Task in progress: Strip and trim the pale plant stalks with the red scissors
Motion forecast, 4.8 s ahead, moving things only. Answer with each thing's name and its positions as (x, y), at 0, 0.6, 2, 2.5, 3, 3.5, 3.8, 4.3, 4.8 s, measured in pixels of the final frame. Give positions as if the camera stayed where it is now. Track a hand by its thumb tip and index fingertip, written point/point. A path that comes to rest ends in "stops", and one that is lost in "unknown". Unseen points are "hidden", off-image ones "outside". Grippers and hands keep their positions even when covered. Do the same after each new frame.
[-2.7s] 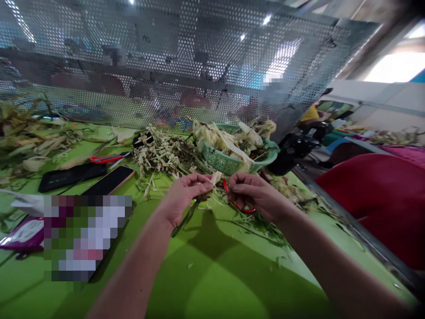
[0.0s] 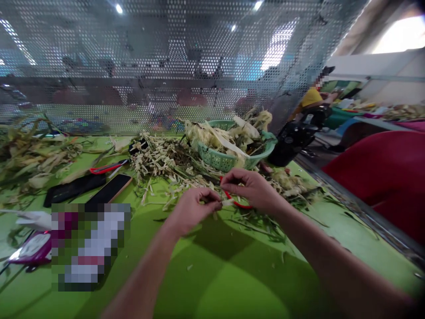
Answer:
pale plant stalk with thin leaves: (223, 203) (212, 197) (216, 206) (209, 188) (215, 204) (211, 187) (215, 187) (211, 195) (210, 196)
left hand: (222, 205)/(223, 204) (213, 197)/(214, 201) (216, 208)/(217, 207) (209, 189)/(205, 189) (216, 207)/(216, 204) (207, 190)/(211, 190) (220, 194)/(220, 190) (212, 189)/(211, 181) (207, 188)/(210, 188)
right hand: (222, 187)/(223, 189) (218, 196)/(213, 200) (219, 194)/(219, 197) (217, 195)/(213, 197) (218, 195)/(219, 198) (212, 188)/(212, 192) (217, 185)/(217, 190) (217, 186)/(219, 192) (212, 192)/(215, 193)

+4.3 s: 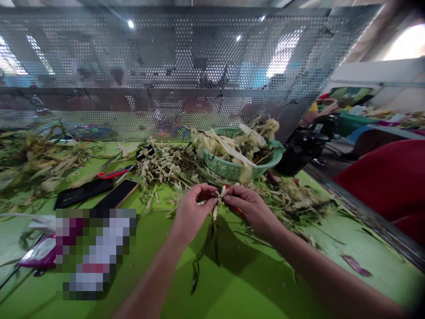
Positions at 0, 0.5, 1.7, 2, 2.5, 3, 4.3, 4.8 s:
pale plant stalk with thin leaves: (217, 206) (216, 207) (222, 219) (222, 224) (222, 224) (220, 223) (219, 225) (222, 223)
left hand: (218, 199)/(217, 191) (213, 198)/(216, 198) (218, 207)/(218, 204) (219, 210)/(220, 207) (223, 207)/(219, 204) (220, 204)/(215, 202) (214, 206)/(219, 202) (214, 200)/(220, 201)
right hand: (223, 196)/(225, 202) (218, 203)/(221, 203) (224, 201)/(229, 207) (221, 207)/(223, 212) (228, 202)/(221, 200) (226, 204)/(223, 206) (225, 207)/(222, 208) (224, 203)/(217, 199)

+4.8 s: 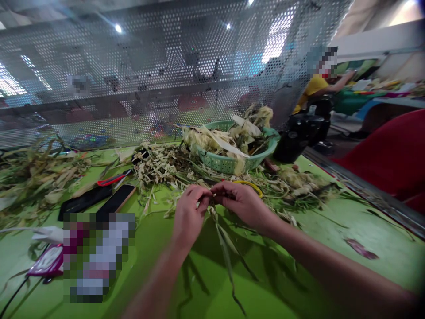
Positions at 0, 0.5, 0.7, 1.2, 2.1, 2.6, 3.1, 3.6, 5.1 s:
pale plant stalk with thin leaves: (215, 218) (216, 218) (217, 216) (216, 213) (217, 212) (212, 207) (210, 207) (212, 207) (210, 214)
left hand: (207, 197)/(213, 196) (209, 198)/(214, 197) (208, 198)/(213, 197) (208, 198)/(212, 196) (207, 197)/(210, 195) (205, 194)/(205, 192) (207, 194)/(206, 193) (207, 191)/(204, 194) (212, 201)/(209, 198)
right hand: (217, 198)/(209, 195) (215, 199)/(213, 198) (218, 198)/(215, 198) (219, 196)/(218, 195) (219, 196)/(217, 197) (220, 195)/(219, 195) (214, 196)/(216, 199) (217, 196)/(220, 199) (221, 189)/(219, 187)

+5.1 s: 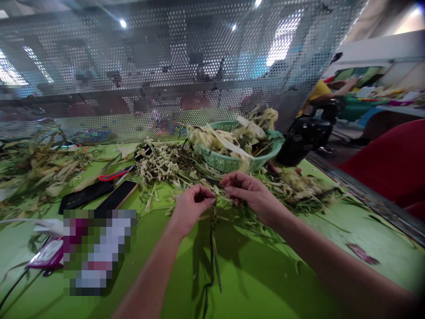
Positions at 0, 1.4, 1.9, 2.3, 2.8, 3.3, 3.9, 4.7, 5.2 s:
left hand: (217, 200)/(213, 197) (216, 198)/(213, 198) (216, 199)/(214, 197) (214, 200)/(219, 199) (216, 203)/(212, 195) (205, 197)/(210, 193) (210, 200)/(214, 198) stops
right hand: (226, 189)/(223, 187) (223, 194)/(222, 193) (219, 201)/(216, 198) (222, 202)/(218, 201) (219, 200)/(218, 202) stops

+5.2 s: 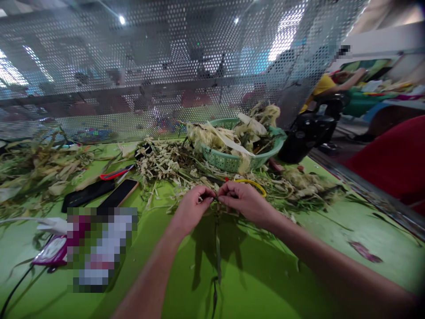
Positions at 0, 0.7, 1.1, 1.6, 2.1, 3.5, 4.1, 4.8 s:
pale plant stalk with thin leaves: (217, 216) (216, 215) (217, 216) (218, 216) (214, 215) (214, 208) (213, 206) (212, 205)
left hand: (212, 198)/(217, 197) (216, 196)/(214, 194) (215, 198)/(216, 196) (215, 199)/(216, 197) (208, 199)/(210, 200) (206, 197)/(207, 197) (206, 191)/(208, 192) (214, 199)/(211, 195)
right hand: (219, 198)/(219, 200) (218, 198)/(219, 200) (217, 198)/(219, 199) (218, 197)/(219, 198) (226, 188)/(225, 186) (220, 192)/(227, 198) (221, 192)/(229, 196) (218, 193)/(223, 196)

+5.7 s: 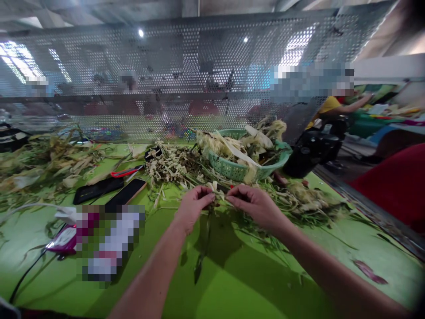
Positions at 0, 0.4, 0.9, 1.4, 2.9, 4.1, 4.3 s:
pale plant stalk with thin leaves: (214, 200) (205, 199) (201, 201) (194, 198) (196, 208) (201, 202) (211, 193)
scissors with red and yellow handles: (231, 188) (231, 188) (234, 193) (252, 193) (240, 200) (243, 187) (228, 185)
left hand: (219, 195)/(214, 194) (211, 191)/(209, 192) (207, 189)/(205, 191) (199, 186)/(201, 188) (207, 193)/(207, 192) (209, 191)/(208, 190) (215, 194)/(212, 185)
right hand: (226, 198)/(227, 202) (261, 222)/(252, 219) (252, 205)/(243, 193) (258, 201)/(251, 183) (242, 209)/(241, 191) (233, 189)/(234, 179) (220, 189)/(223, 178)

